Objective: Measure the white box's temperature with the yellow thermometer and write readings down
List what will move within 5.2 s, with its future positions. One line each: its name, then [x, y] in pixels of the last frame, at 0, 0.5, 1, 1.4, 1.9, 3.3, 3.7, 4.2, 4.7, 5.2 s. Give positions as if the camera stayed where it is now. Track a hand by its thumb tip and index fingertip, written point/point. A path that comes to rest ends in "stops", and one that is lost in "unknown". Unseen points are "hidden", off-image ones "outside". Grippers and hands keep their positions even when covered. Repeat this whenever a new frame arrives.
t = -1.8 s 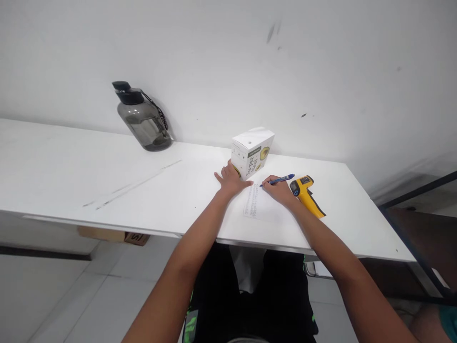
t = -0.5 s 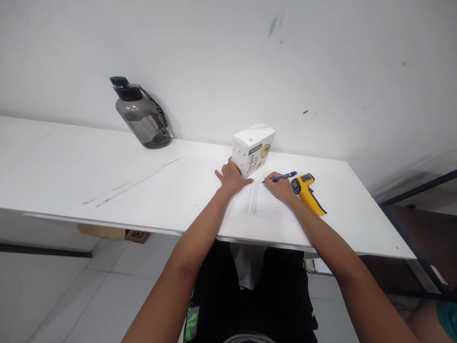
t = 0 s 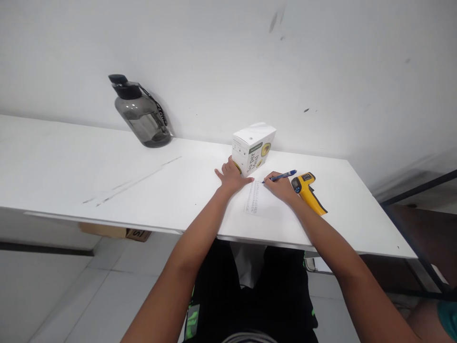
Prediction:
yellow infrared thermometer: [307, 191] [307, 191] [307, 191] [302, 181] [304, 186] [270, 169] stops
blue pen: [281, 176] [282, 180] [260, 190] stops
left hand: [254, 180]/[233, 156] [252, 175]/[234, 157] [252, 168]/[236, 158] [251, 167]/[236, 159] [252, 166]/[237, 159] [249, 163]/[235, 158] [252, 166]/[240, 157] stops
right hand: [266, 180]/[266, 182] [269, 174]/[268, 172] [264, 181]/[263, 164] [292, 173]/[293, 165] [292, 191]/[306, 194] [259, 176]/[261, 171] stops

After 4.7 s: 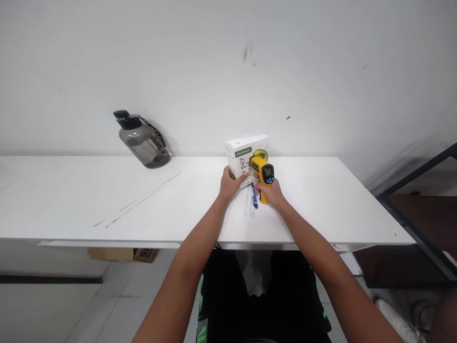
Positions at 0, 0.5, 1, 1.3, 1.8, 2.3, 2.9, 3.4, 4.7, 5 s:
white box with avocado print: [247, 159] [246, 158] [247, 159] [248, 159] [248, 159] [248, 158] [247, 157] [247, 157] [238, 156] [238, 156]
yellow infrared thermometer: [263, 174] [262, 175] [268, 170] [269, 169] [268, 170] [267, 170] [280, 169] [286, 172] [289, 176] [289, 176]
blue pen: [254, 196] [254, 196] [254, 196] [254, 196] [254, 196] [254, 196] [254, 196] [254, 196] [270, 181] [271, 185]
left hand: [246, 173]/[236, 166] [246, 173]/[236, 166] [247, 173]/[234, 166] [247, 174]/[233, 166] [247, 174]/[234, 166] [248, 174]/[234, 166] [248, 174]/[234, 166] [248, 174]/[233, 167] [247, 181]/[223, 165] [246, 182]/[222, 165]
right hand: [253, 183]/[256, 179] [252, 182]/[255, 179] [259, 177]/[264, 174] [259, 176]/[264, 174] [259, 176]/[263, 174] [258, 176]/[263, 174] [281, 180]/[285, 172] [283, 179]/[289, 171] [264, 175]/[270, 180] [258, 179]/[258, 183]

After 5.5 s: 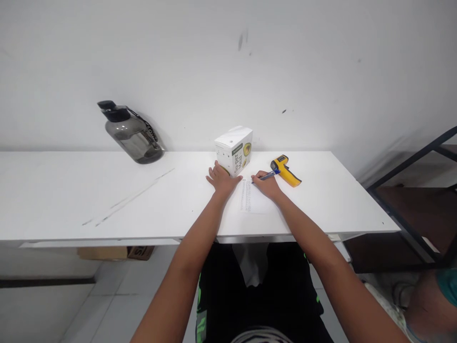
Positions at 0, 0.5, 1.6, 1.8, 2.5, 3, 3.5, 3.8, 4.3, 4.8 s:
blue pen: [266, 177] [265, 176] [265, 176] [265, 176] [266, 176] [265, 177] [272, 173] [261, 184] [248, 189] [248, 190]
right hand: [252, 176]/[255, 182] [252, 178]/[255, 183] [252, 177]/[256, 182] [252, 177]/[255, 182] [253, 177]/[256, 182] [254, 177]/[257, 182] [257, 168]/[260, 177] [253, 177]/[253, 175] [257, 179]/[249, 175] [280, 174]/[287, 169]

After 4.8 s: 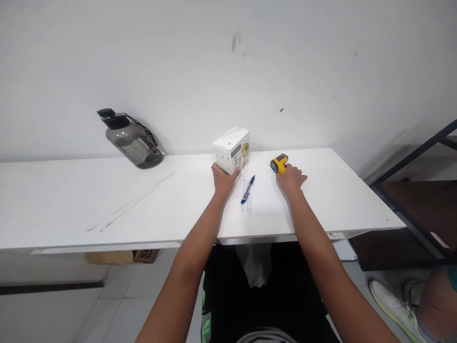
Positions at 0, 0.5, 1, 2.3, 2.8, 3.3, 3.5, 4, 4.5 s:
yellow infrared thermometer: [281, 166] [281, 156] [254, 166] [255, 169] [255, 169] [255, 168] [255, 169] [263, 160] [268, 159]
right hand: [280, 173]/[287, 168] [276, 160]/[278, 161] [250, 179]/[253, 169] [250, 183]/[249, 172] [251, 183]/[249, 173] [251, 184]/[250, 174] [251, 184]/[250, 174] [257, 172]/[260, 168] [260, 170]/[264, 168]

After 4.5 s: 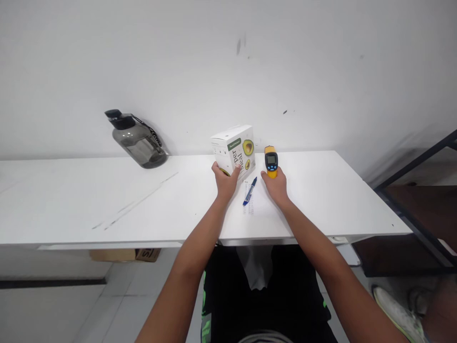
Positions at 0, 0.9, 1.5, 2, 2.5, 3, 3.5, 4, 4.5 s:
yellow infrared thermometer: [271, 162] [266, 167] [278, 166] stops
blue pen: [250, 191] [250, 191] [250, 191] [249, 194] [260, 167] [269, 183] stops
left hand: [239, 165]/[221, 160] [239, 166]/[221, 160] [237, 165]/[220, 161] [239, 167]/[221, 161] [244, 177]/[222, 160] stops
right hand: [263, 171]/[267, 170] [262, 172]/[267, 162] [275, 174]/[279, 167] [261, 183]/[252, 178] [268, 171]/[264, 169] [256, 175]/[255, 183] [255, 178]/[258, 186] stops

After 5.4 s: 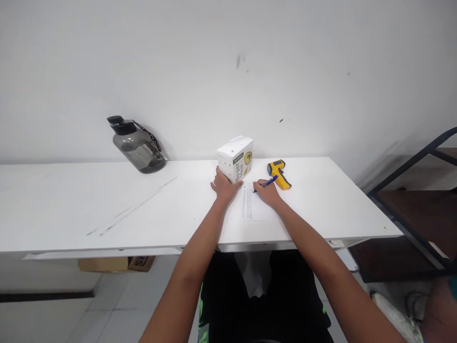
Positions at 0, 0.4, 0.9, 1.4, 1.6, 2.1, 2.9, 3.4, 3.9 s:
blue pen: [266, 184] [266, 184] [266, 185] [270, 185] [259, 192] [249, 185] stops
right hand: [254, 183]/[258, 191] [255, 183]/[259, 191] [255, 184]/[259, 191] [259, 177]/[256, 182] [257, 184]/[256, 179] [261, 183]/[259, 174] [273, 177]/[283, 173] [273, 168]/[275, 166] [263, 174]/[271, 172]

